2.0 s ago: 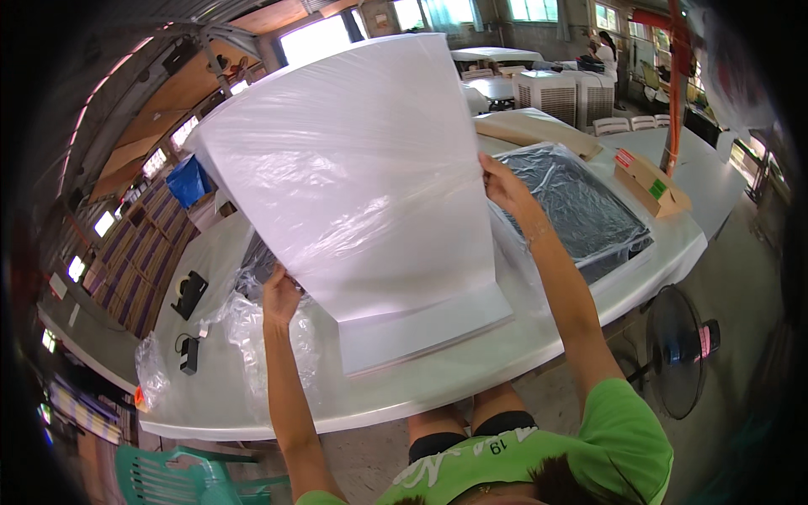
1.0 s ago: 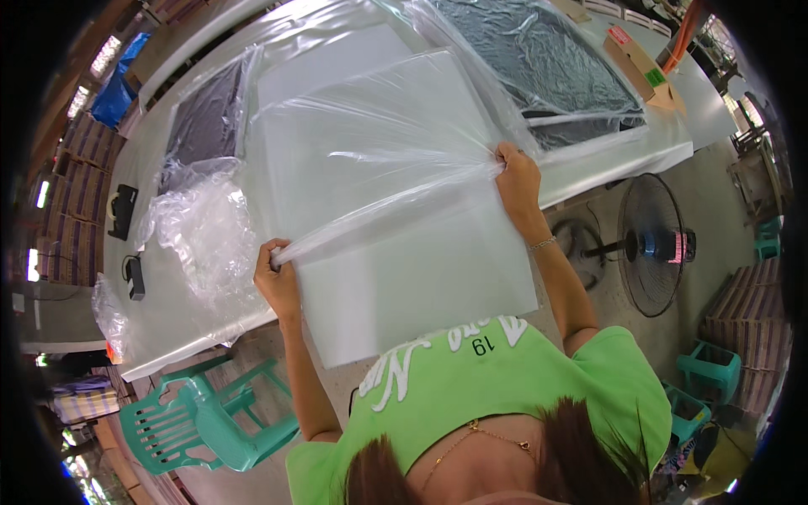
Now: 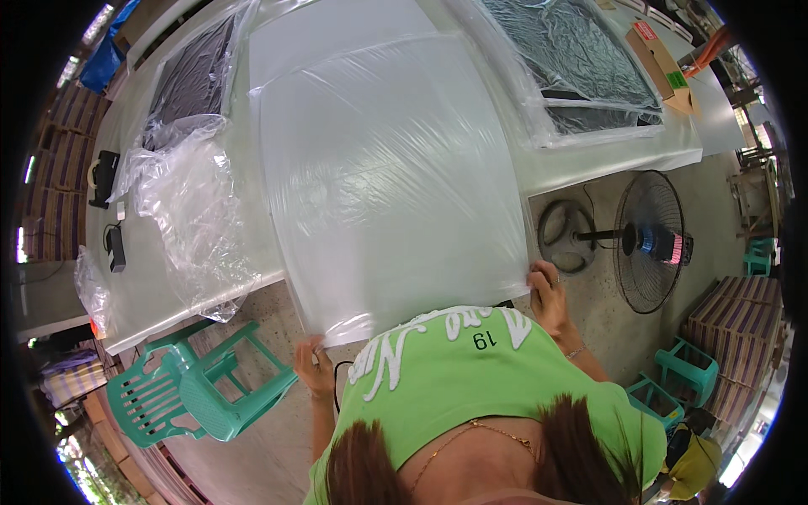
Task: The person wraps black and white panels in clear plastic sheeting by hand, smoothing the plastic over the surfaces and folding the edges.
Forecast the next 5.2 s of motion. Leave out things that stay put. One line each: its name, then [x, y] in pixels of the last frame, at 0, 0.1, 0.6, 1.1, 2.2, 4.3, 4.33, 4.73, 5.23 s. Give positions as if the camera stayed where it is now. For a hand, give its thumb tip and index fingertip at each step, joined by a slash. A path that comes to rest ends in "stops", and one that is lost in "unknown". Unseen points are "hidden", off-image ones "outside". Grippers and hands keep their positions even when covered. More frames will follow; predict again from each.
white panel: [394, 183] [392, 184] [383, 182] [496, 25] [562, 44] [557, 30] stops
clear plastic bag: [394, 179] [392, 181] [383, 182] [496, 25] [562, 44] [557, 30] stops
clear plastic bag: [189, 215] [189, 215] [189, 215] [189, 215] [189, 215] [189, 215] [195, 232] [332, 210] [397, 223]
left hand: [314, 344]/[319, 340] [318, 349]/[323, 346] [326, 321]/[298, 309] [443, 110]/[391, 88] [544, 111]/[530, 77] [198, 229]/[138, 193] [207, 232]/[159, 183] [257, 248]/[239, 217] [279, 202]/[282, 204]
right hand: [538, 288]/[532, 282] [541, 294]/[534, 289] [515, 247]/[520, 207] [631, 70]/[635, 57] [651, 113]/[643, 88] [176, 225]/[174, 222] [180, 222]/[179, 217] [409, 122]/[411, 120] [541, 168]/[537, 165]

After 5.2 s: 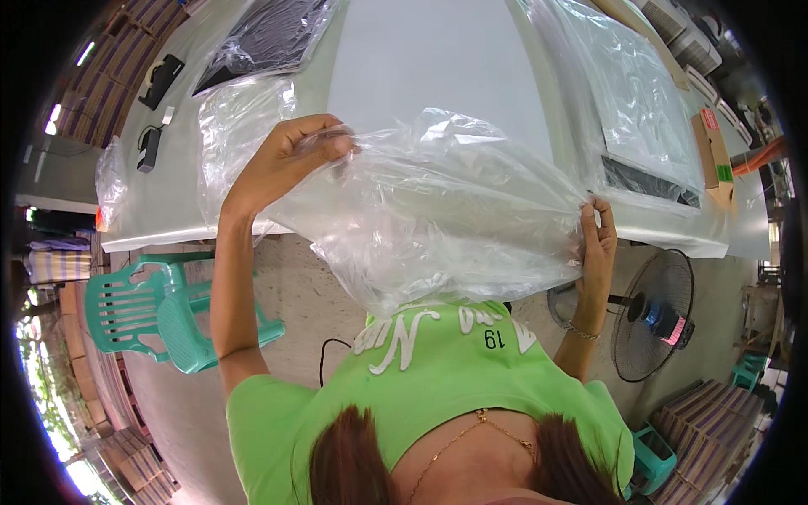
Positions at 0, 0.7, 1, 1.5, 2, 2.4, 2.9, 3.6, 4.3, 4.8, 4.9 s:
clear plastic bag: [436, 215] [433, 229] [439, 234] [365, 259] [355, 271] [406, 242] [395, 243] [358, 235] [390, 201] [448, 214] [444, 213]
left hand: [351, 144]/[348, 150] [338, 142]/[337, 152] [366, 178]/[363, 176] [430, 226]/[427, 213] [424, 199]/[436, 201] [369, 164]/[375, 162] [397, 171]/[410, 158] [324, 217]/[347, 201] [226, 185]/[222, 162] [289, 218]/[292, 184] [302, 223]/[299, 190]
right hand: [585, 206]/[582, 203] [591, 226]/[587, 225] [583, 232]/[584, 228] [443, 239]/[439, 207] [447, 228]/[458, 214] [516, 204]/[519, 194] [467, 211]/[454, 206] [528, 279]/[486, 285] [536, 210]/[494, 237] [616, 232]/[600, 202] [590, 223]/[585, 200]

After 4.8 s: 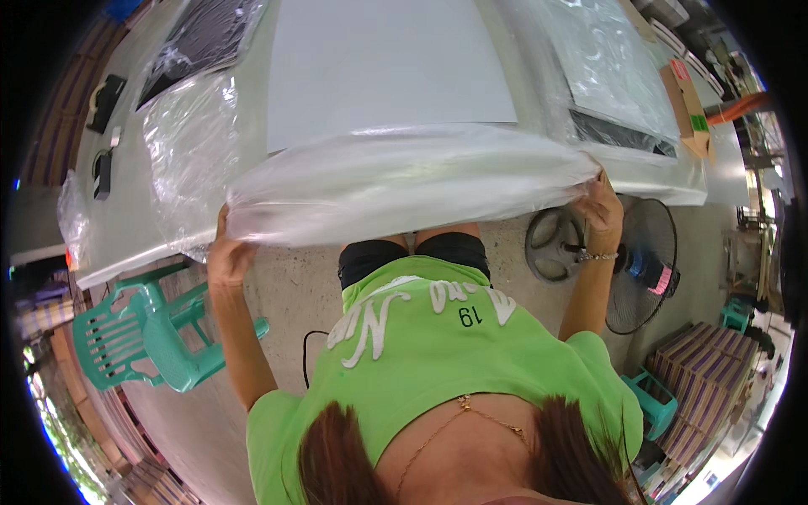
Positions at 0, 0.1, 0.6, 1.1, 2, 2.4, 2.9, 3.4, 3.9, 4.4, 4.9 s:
black and white panel: [385, 57] [385, 57] [342, 63] [333, 54] outside outside outside outside outside outside outside
clear plastic bag: [410, 187] [403, 187] [397, 158] [394, 149] hidden hidden hidden hidden hidden hidden hidden
left hand: [243, 221]/[241, 184] [259, 223]/[250, 189] [281, 186]/[256, 131] [266, 184]/[260, 133] unknown
right hand: [592, 188]/[571, 157] [562, 179]/[555, 156] [533, 148]/[525, 99] [549, 129]/[532, 82] unknown

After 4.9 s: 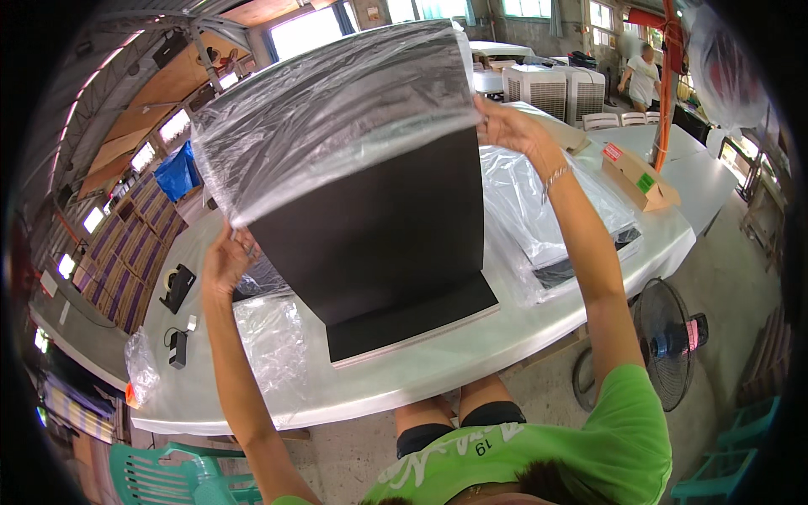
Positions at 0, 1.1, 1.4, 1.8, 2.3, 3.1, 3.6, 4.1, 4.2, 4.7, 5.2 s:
black and white panel: [360, 183] [380, 259] [425, 335] [439, 338] [433, 335] [421, 315] [543, 188] [542, 200] [539, 198] [532, 193] [532, 193]
clear plastic bag: [341, 114] [373, 219] [416, 293] [430, 322] [432, 331] [421, 315] [543, 188] [542, 200] [539, 198] [532, 193] [532, 193]
left hand: [226, 218]/[236, 220] [308, 334]/[297, 315] [344, 384]/[342, 371] [349, 403]/[344, 390] [353, 406]/[342, 393] [369, 416]/[348, 405] [511, 238]/[484, 218] [553, 269]/[517, 234] [555, 265]/[518, 233] [443, 300]/[433, 271] [289, 413]/[294, 419]
right hand: [478, 98]/[466, 102] [489, 280]/[495, 248] [519, 334]/[518, 321] [545, 367]/[541, 350] [547, 380]/[543, 382] [522, 341]/[526, 319] [620, 200]/[627, 188] [617, 211]/[625, 207] [617, 208]/[624, 203] [567, 222]/[564, 214] [449, 289]/[443, 287]

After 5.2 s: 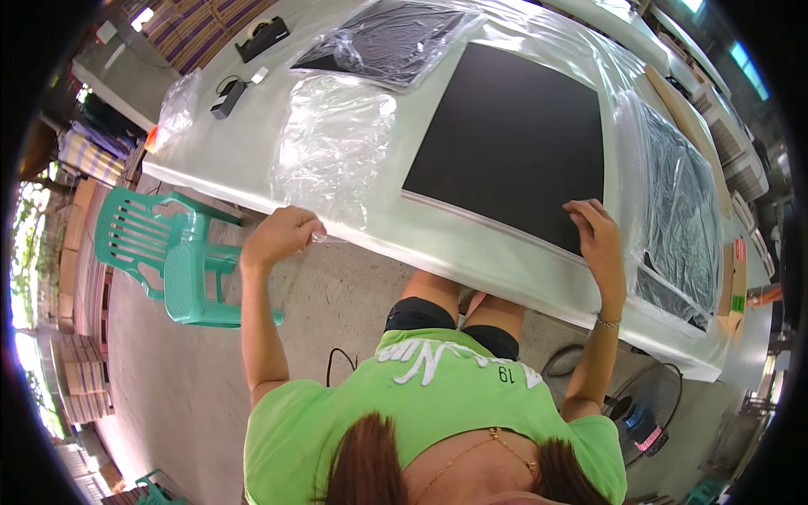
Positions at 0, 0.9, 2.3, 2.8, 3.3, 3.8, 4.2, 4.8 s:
clear plastic bag: [331, 158] [316, 136] [307, 120] [319, 147] [325, 140] [322, 135] [320, 137] [316, 140]
pile of clear plastic bags: [335, 149] [319, 133] [324, 114] [329, 128] [336, 125] [333, 120] [333, 120] [327, 125]
left hand: [317, 221]/[318, 229] [340, 174]/[321, 151] [316, 122]/[285, 115] [326, 163]/[338, 168] [336, 127]/[330, 108] [327, 118]/[330, 115] [337, 122]/[340, 117] [330, 129]/[332, 119]
right hand: [577, 214]/[572, 207] [513, 222]/[508, 214] [510, 223]/[508, 216] stops

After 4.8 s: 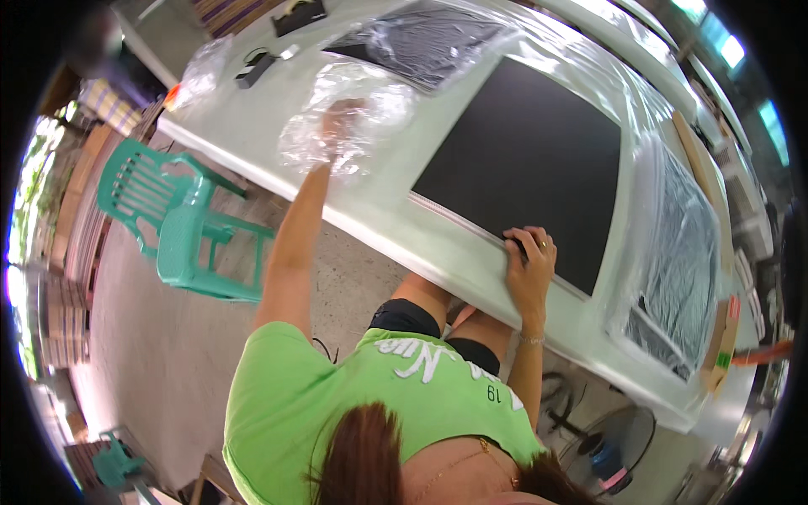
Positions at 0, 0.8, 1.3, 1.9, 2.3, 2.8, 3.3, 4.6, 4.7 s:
clear plastic bag: [343, 122] [358, 121] [352, 119] [345, 133] [347, 141] [353, 146] [346, 149] [135, 226] [150, 242]
pile of clear plastic bags: [357, 110] [363, 107] [368, 107] [367, 115] [368, 124] [375, 129] [369, 131] [369, 88] [359, 93]
left hand: [360, 114]/[364, 105] [375, 118]/[374, 106] [364, 116]/[364, 103] [343, 118]/[344, 109] [326, 138]/[326, 127] [316, 179]/[320, 168] [272, 187]/[280, 176] unknown
right hand: [514, 243]/[514, 238] [523, 245]/[525, 241] [525, 243]/[524, 240] [523, 242]/[523, 239] [523, 242]/[522, 239] [524, 242]/[523, 239] [411, 221]/[401, 203] [356, 116]/[362, 106] [351, 125]/[359, 111]

